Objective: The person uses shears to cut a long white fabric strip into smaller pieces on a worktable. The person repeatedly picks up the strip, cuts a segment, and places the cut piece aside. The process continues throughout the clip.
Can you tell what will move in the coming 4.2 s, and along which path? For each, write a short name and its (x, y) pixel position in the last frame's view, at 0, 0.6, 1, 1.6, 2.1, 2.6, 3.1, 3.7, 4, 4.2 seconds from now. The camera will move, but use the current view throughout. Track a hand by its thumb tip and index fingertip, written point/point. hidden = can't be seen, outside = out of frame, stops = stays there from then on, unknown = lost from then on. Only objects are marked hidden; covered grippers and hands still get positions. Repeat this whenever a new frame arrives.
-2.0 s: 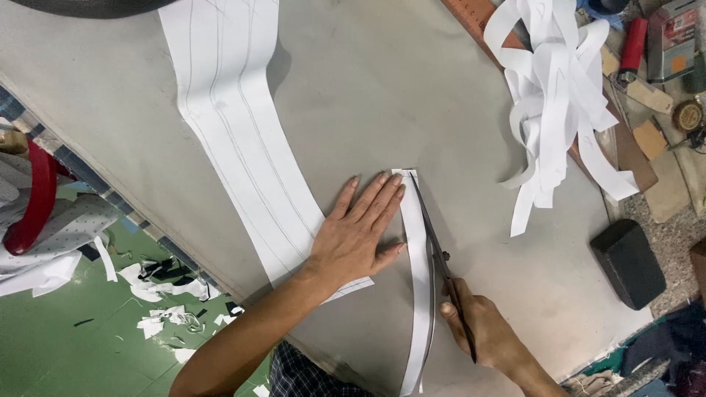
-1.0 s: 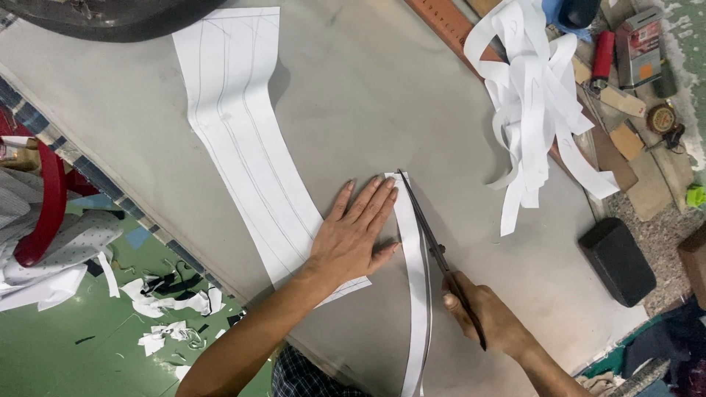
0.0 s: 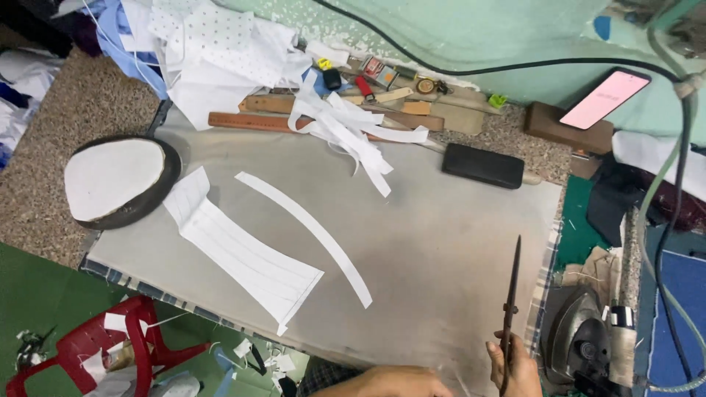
large dark tailor's shears: (510, 309) (482, 324) (499, 318) (420, 299) (383, 320) (379, 310) stops
long curved white fabric strip: (314, 226) (317, 235) (367, 320) (343, 269) (358, 253) (352, 257) (347, 258) stops
left hand: outside (369, 304)/(360, 291) (400, 333)/(388, 330) (377, 259)/(381, 255) (379, 250)/(378, 257) (376, 240)/(372, 245) (373, 241)/(366, 247) (372, 240)/(365, 246) (372, 242)/(362, 250) (371, 242)/(360, 251)
right hand: (488, 340)/(494, 339) (443, 350)/(453, 344) (421, 352)/(447, 335) (405, 338)/(397, 316) (367, 375)/(355, 345) (360, 368)/(355, 343) (362, 356)/(355, 339) stops

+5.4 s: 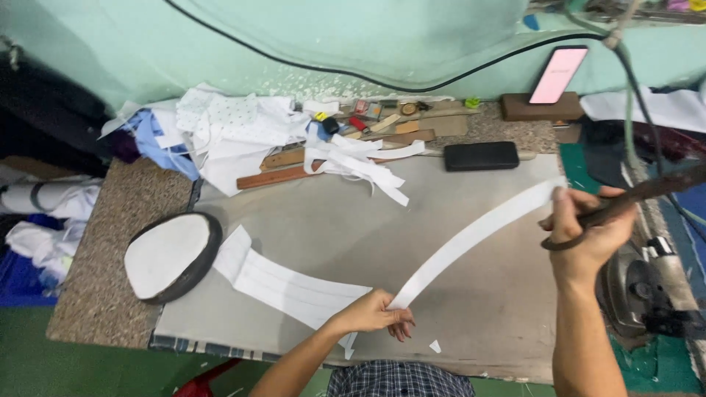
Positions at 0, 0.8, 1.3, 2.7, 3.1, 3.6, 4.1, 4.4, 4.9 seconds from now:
large dark tailor's shears: (645, 192) (443, 227) (440, 244) (398, 287) stops
long curved white fabric strip: (469, 237) (369, 261) (343, 241) (334, 226) stops
left hand: (413, 316)/(411, 326) (333, 244)/(351, 217) (363, 242)/(362, 246) (355, 223)/(359, 222) stops
right hand: (566, 190)/(601, 197) (404, 277)/(421, 260) (423, 289)/(422, 266) (402, 332)/(395, 320) (400, 333)/(394, 322) (400, 334)/(397, 323) (403, 332)/(398, 320) (409, 336)/(397, 324) (402, 333)/(399, 322)

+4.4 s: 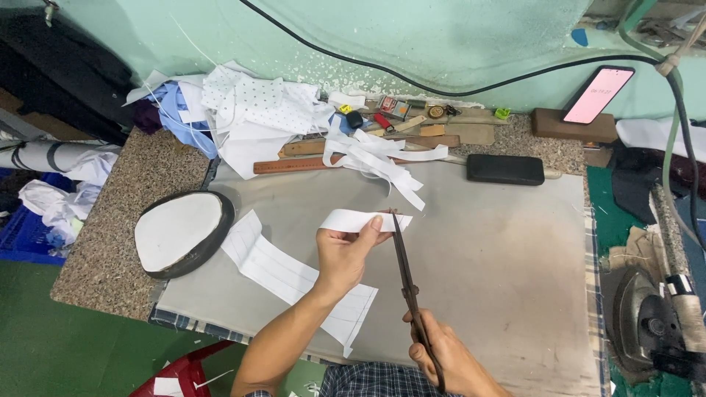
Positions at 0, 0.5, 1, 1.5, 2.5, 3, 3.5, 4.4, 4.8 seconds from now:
large dark tailor's shears: (410, 291) (410, 291) (412, 294) (432, 290) (416, 293) (418, 296) (419, 296) (427, 298) (428, 298)
long curved white fabric strip: (354, 222) (353, 222) (353, 223) (378, 235) (371, 225) (374, 222) (376, 223) stops
left hand: (378, 221)/(382, 219) (377, 221)/(381, 221) (380, 222)/(387, 223) (400, 249)/(407, 253) (386, 233)/(389, 227) (390, 231)/(391, 226) (392, 232)/(392, 232) stops
right hand: (414, 341)/(403, 327) (408, 337)/(405, 325) (410, 343)/(405, 340) (417, 345)/(419, 317) (416, 351)/(404, 315) (422, 348)/(410, 333) (419, 343)/(412, 333) (427, 343)/(420, 335) (428, 345)/(424, 337)

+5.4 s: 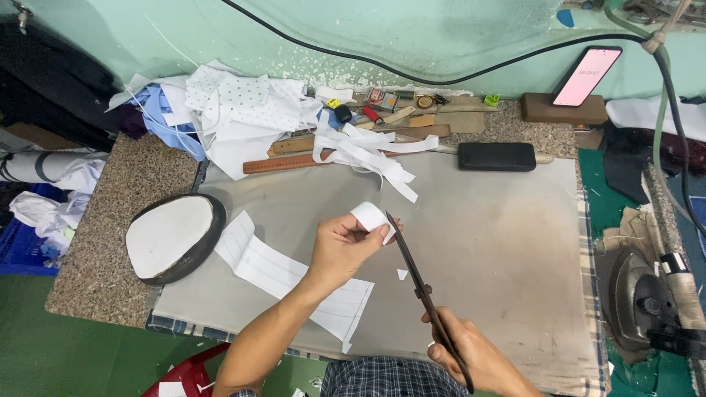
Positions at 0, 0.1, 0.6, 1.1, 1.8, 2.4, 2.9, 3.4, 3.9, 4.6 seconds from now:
large dark tailor's shears: (424, 291) (424, 291) (423, 292) (424, 291) (427, 296) (427, 294) (428, 295) (424, 295) (400, 293) (405, 293)
long curved white fabric strip: (371, 216) (371, 216) (372, 216) (371, 216) (373, 218) (372, 217) (373, 218) (367, 220) (351, 224) (349, 223)
left hand: (388, 229)/(390, 228) (387, 229)/(388, 229) (388, 231)/(388, 230) (388, 231)/(389, 230) (388, 233)/(390, 232) (388, 233)/(391, 231) (389, 233)/(391, 234) (384, 230)/(386, 225) (363, 224)/(370, 221) (364, 223)/(371, 219)
right hand: (422, 338)/(419, 329) (424, 337)/(420, 330) (423, 339)/(423, 333) (426, 339)/(424, 335) (433, 345)/(427, 331) (435, 347)/(428, 327) (432, 343)/(430, 331) (433, 340)/(420, 330) (406, 340)/(396, 331) (407, 338)/(402, 330)

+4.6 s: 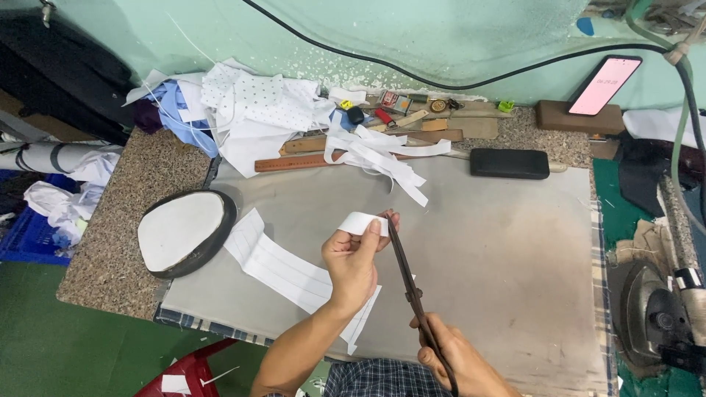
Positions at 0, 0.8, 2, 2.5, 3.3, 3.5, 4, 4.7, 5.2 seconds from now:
right hand: (415, 341)/(409, 333) (414, 348)/(408, 334) (430, 348)/(417, 333) (425, 342)/(420, 331) (435, 347)/(423, 341) (439, 348)/(425, 339) (428, 339)/(417, 336) (421, 351)/(406, 336) (414, 345)/(405, 338)

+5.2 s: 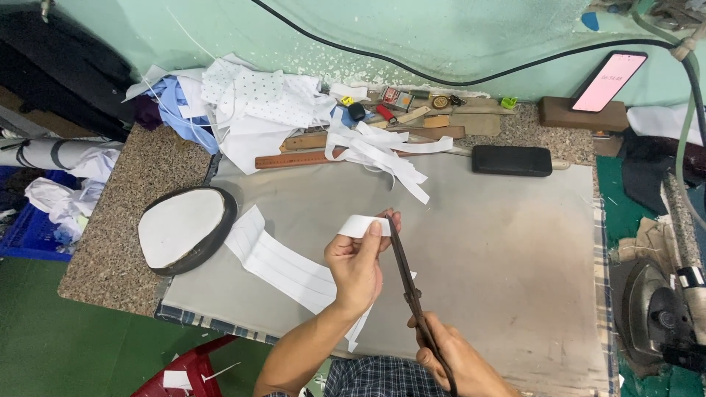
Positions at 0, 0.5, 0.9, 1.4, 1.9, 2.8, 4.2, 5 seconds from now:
large dark tailor's shears: (413, 296) (413, 294) (414, 294) (418, 297) (415, 297) (440, 295) (494, 355) (459, 370)
long curved white fabric strip: (361, 226) (360, 226) (361, 226) (363, 222) (363, 221) (323, 181) (355, 234) (355, 234)
left hand: (375, 227)/(382, 225) (375, 227)/(382, 228) (376, 227)/(382, 224) (377, 223)/(384, 223) (374, 221)/(385, 219) (331, 143)/(330, 142) (405, 326)/(397, 291) (407, 338)/(394, 297)
right hand: (415, 343)/(406, 336) (421, 347)/(407, 335) (418, 345)/(410, 337) (427, 344)/(414, 343) (420, 347)/(405, 336) (444, 335)/(432, 334) (506, 392)/(498, 386) outside

